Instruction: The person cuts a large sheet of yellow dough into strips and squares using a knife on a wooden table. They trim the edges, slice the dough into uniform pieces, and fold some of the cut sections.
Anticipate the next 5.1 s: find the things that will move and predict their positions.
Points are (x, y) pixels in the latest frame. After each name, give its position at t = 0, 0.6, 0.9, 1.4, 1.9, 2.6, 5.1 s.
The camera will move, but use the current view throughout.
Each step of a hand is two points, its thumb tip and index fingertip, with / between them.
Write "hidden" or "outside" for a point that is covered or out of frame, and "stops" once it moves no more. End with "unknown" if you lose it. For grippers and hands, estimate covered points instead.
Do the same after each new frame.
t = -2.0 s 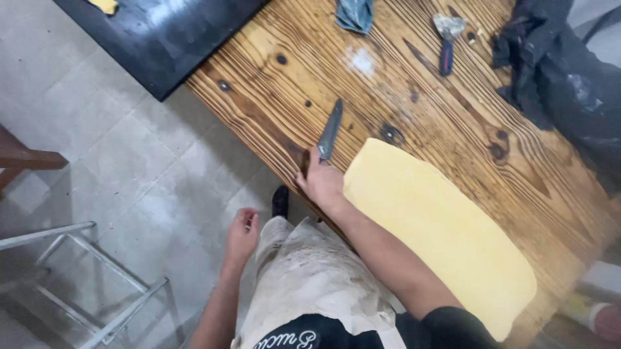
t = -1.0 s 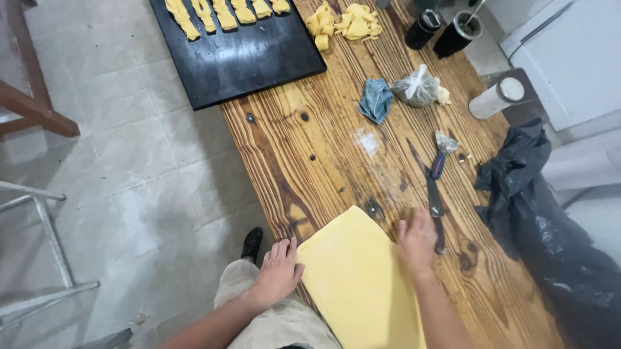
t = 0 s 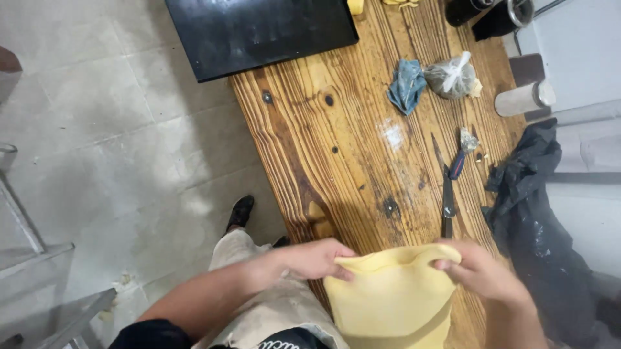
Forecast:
black kitchen knife: (447, 206) (447, 206) (447, 206) (447, 206) (447, 206) (445, 211) (332, 259)
large yellow dough sheet: (393, 301) (342, 208) (345, 218) (356, 238) (364, 238) stops
left hand: (352, 281)/(363, 273) (302, 171)/(294, 162) (317, 239)/(308, 231) (357, 339)/(349, 323) outside (310, 147)/(297, 136) unknown
right hand: (434, 265)/(425, 268) (384, 179)/(391, 170) (397, 269)/(407, 256) (383, 312)/(393, 303) (426, 341)/(426, 325) (434, 245)/(456, 237) (339, 289)/(339, 261)

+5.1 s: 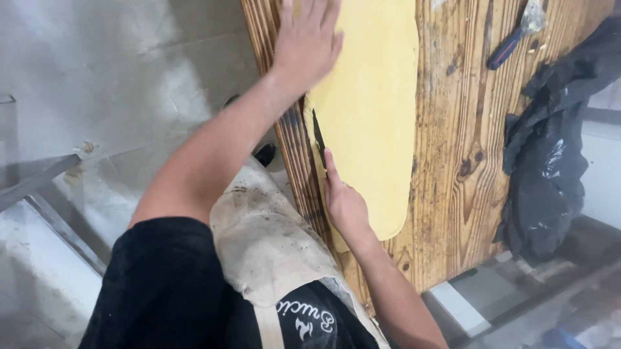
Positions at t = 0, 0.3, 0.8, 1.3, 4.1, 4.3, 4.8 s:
black kitchen knife: (321, 147) (331, 182) (348, 232) (346, 248) (385, 17) outside outside
right hand: (325, 182)/(330, 151) (337, 218)/(339, 189) (356, 262)/(355, 232) (346, 277)/(352, 251) (321, 55)/(329, 71) outside outside

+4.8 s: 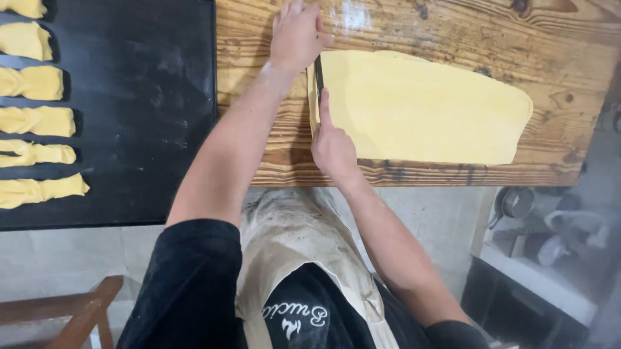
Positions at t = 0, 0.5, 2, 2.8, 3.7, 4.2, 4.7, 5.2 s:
black kitchen knife: (319, 82) (321, 120) (367, 165) (328, 159) (426, 210) (538, 167) (545, 152) (554, 171)
short dough trimming: (311, 97) (311, 97) (230, 120) (263, 88) (248, 34) (240, 26) stops
small dough scrap: hidden hidden (337, 167) (314, 149) hidden hidden hidden hidden
left hand: (332, 43)/(322, 36) (333, 68)/(334, 54) (235, 128)/(229, 118) (310, 150)/(302, 142) (251, 54)/(266, 40) (343, 152)/(318, 140) (320, 137)/(310, 127) (349, 69)/(338, 52)
right hand: (320, 131)/(329, 93) (322, 172)/(326, 136) (373, 208)/(377, 171) (338, 202)/(335, 166) (418, 236)/(435, 213) (511, 195)/(534, 185) (530, 174)/(546, 164) (534, 189)/(540, 188)

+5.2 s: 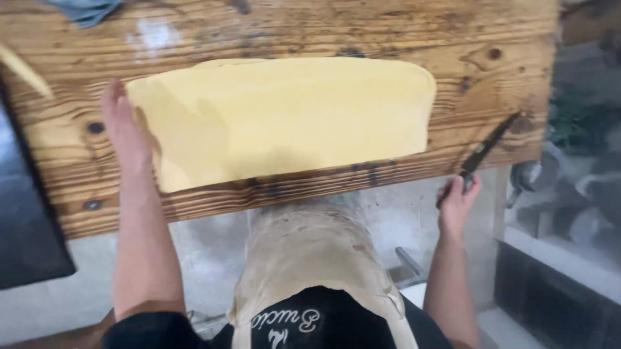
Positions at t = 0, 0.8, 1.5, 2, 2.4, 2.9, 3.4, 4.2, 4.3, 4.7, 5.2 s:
black kitchen knife: (483, 152) (487, 60) (487, 60) (487, 60) (496, 64) (445, 78) (442, 85) (484, 162) (488, 160) (458, 147) (456, 93)
curled dough trimming: hidden hidden hidden hidden hidden hidden (438, 75) (460, 117) (454, 156) (391, 175) (358, 196)
left hand: (126, 100)/(120, 82) (445, 147)/(450, 123) (431, 104)/(428, 78) (446, 80)/(435, 47) (433, 82)/(431, 52) (427, 85)/(428, 54) (428, 82)/(428, 52) (478, 116)/(466, 123) (467, 135)/(466, 156) (400, 181)/(399, 166) (364, 197)/(362, 185)
right hand: (459, 180)/(467, 177) (444, 76)/(448, 59) (454, 23)/(438, 30) (467, 98)/(475, 82) (480, 106)/(490, 84) (437, 117)/(452, 86) (434, 133)/(440, 102) (471, 188)/(488, 162) (476, 185)/(495, 160) (457, 171)/(465, 141) (431, 133)/(445, 119)

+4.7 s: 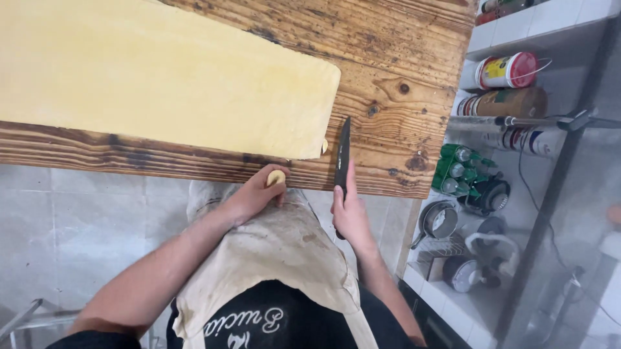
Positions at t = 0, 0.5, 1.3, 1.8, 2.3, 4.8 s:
black kitchen knife: (343, 165) (358, 116) (336, 138) (215, 142) (183, 100) (255, 71)
curled dough trimming: (276, 177) (237, 192) (265, 202) (237, 197) (69, 136) outside
left hand: (284, 186)/(288, 171) (244, 195)/(247, 182) (266, 192)/(272, 181) (228, 159)/(234, 171) (62, 114)/(75, 102) outside
right hand: (339, 189)/(354, 162) (331, 149)/(346, 139) (309, 179)/(330, 147) (224, 192)/(228, 163) (191, 145)/(198, 132) (252, 111)/(256, 114)

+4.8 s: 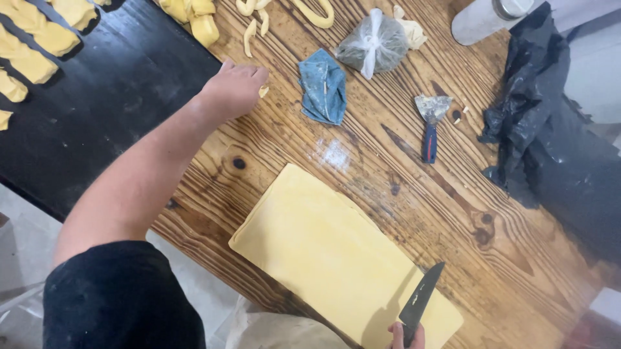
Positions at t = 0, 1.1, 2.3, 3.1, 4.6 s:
black kitchen knife: (419, 302) (444, 335) (268, 255) (265, 268) (341, 305)
left hand: (246, 87)/(261, 77) (228, 266)/(221, 242) (268, 264)/(242, 255) (274, 261)/(251, 243) (334, 300)/(311, 285)
right hand: (398, 324)/(397, 324) outside (293, 275)/(281, 255) (297, 296)/(276, 269) (370, 334)/(358, 311)

